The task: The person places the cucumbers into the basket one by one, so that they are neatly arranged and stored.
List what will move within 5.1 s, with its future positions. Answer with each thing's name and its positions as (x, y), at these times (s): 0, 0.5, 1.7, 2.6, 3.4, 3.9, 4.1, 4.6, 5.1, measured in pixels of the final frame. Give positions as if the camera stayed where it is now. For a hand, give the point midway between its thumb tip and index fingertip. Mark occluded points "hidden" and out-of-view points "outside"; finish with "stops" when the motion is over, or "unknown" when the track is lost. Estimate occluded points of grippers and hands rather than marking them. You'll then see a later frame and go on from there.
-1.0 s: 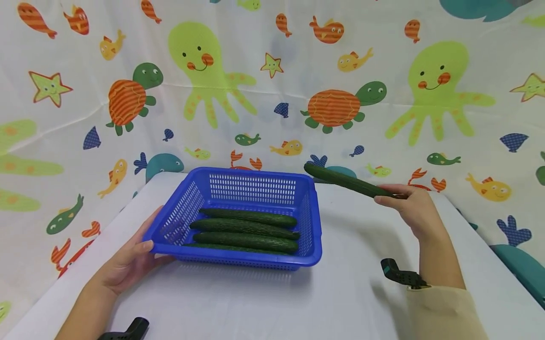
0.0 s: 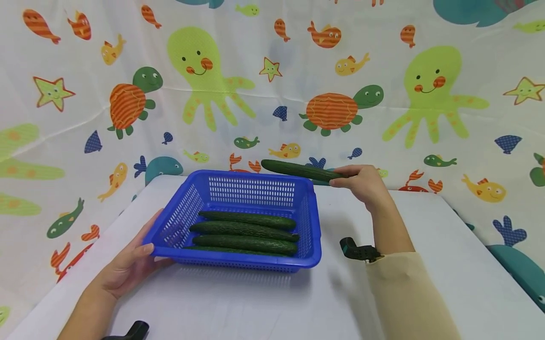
long dark green cucumber: (307, 172) (281, 171) (254, 185) (251, 211) (253, 219) stops
left hand: (154, 226) (154, 225) (154, 224) (149, 244) (150, 243) (152, 241) (152, 240) (151, 248) (147, 250)
right hand: (328, 179) (302, 175) (271, 184) (269, 204) (272, 205) (268, 198) (266, 195) (271, 190) (285, 188)

